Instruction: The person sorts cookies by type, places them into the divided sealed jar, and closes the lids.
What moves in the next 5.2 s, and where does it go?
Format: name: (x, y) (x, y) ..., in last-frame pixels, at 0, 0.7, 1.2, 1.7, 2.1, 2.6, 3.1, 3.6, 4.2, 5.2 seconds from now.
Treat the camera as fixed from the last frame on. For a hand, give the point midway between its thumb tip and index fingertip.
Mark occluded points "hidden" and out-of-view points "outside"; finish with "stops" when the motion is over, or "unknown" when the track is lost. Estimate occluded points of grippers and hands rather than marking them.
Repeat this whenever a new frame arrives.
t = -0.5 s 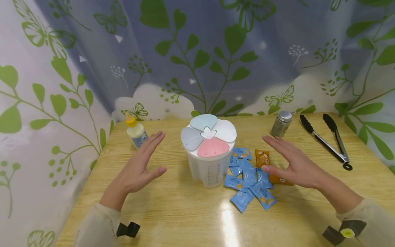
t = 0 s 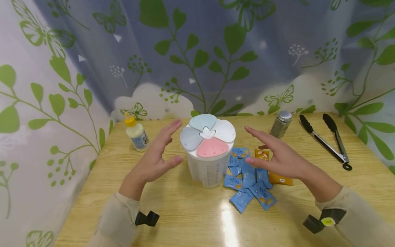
orange cookie packet: (262, 157) (262, 157) (262, 157) (262, 157) (262, 157) (262, 157) (262, 157) (263, 158) (264, 160) (260, 146)
left hand: (184, 138) (201, 145) (201, 140) (196, 134) (196, 134) (196, 133) (195, 131) stops
right hand: (245, 143) (226, 138) (224, 135) (223, 128) (229, 130) (249, 141) (255, 153) (259, 155) (261, 154) (263, 137)

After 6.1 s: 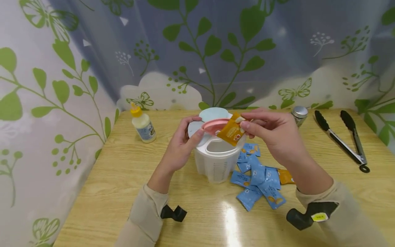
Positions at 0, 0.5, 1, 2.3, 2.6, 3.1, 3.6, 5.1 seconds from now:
orange cookie packet: (288, 177) (288, 177) (288, 177) (291, 177) (291, 177) (292, 178) (292, 178) (263, 136)
right hand: (240, 122) (239, 136) (261, 141) (285, 169) (282, 170) (284, 172) (283, 168) (269, 132)

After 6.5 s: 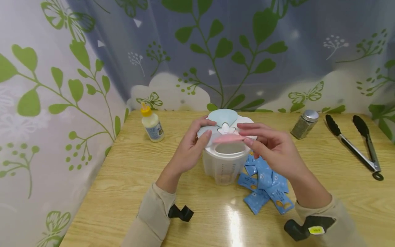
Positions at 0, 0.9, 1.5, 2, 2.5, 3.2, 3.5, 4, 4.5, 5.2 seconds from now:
left hand: (212, 127) (217, 135) (216, 136) (203, 128) (214, 135) (221, 144) (221, 145) (222, 147) (216, 132) (214, 127)
right hand: (242, 136) (240, 131) (240, 134) (250, 134) (248, 139) (243, 141) (243, 140) (242, 139) (245, 132) (267, 134)

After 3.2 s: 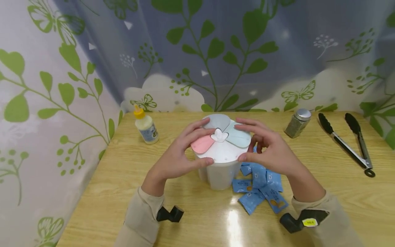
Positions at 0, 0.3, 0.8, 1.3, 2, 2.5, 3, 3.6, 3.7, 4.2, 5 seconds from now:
blue cookie packet: (275, 180) (275, 180) (275, 180) (275, 180) (275, 180) (275, 180) (275, 180) (277, 178) (277, 177) (281, 171) (274, 156)
left hand: (214, 145) (213, 146) (215, 148) (208, 133) (206, 128) unknown
right hand: (235, 141) (235, 141) (234, 139) (237, 133) (259, 134) (262, 157) (268, 169) (271, 174) (271, 173) (277, 165) (271, 153)

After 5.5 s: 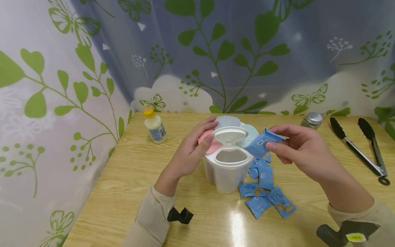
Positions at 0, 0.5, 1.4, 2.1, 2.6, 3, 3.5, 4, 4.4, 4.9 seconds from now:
blue cookie packet: (264, 144) (238, 152) hidden hidden hidden hidden hidden hidden hidden hidden
blue cookie packet: (281, 202) (281, 202) (281, 202) (281, 202) (281, 202) (281, 202) (280, 202) (279, 196) (280, 188) (276, 180)
right hand: (264, 142) (240, 148) (265, 152) (271, 163) (273, 180) (275, 188) (274, 190) (275, 188) (276, 178) (272, 169)

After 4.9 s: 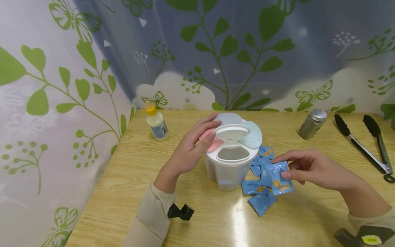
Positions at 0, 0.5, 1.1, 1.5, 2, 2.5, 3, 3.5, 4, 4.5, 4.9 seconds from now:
blue cookie packet: (280, 178) (266, 164) (244, 140) (238, 145) (239, 148) hidden hidden hidden hidden hidden hidden
right hand: (275, 167) (265, 153) (246, 135) (239, 140) (241, 143) (249, 145) (265, 151) (267, 158) (264, 166) (265, 172) (266, 173)

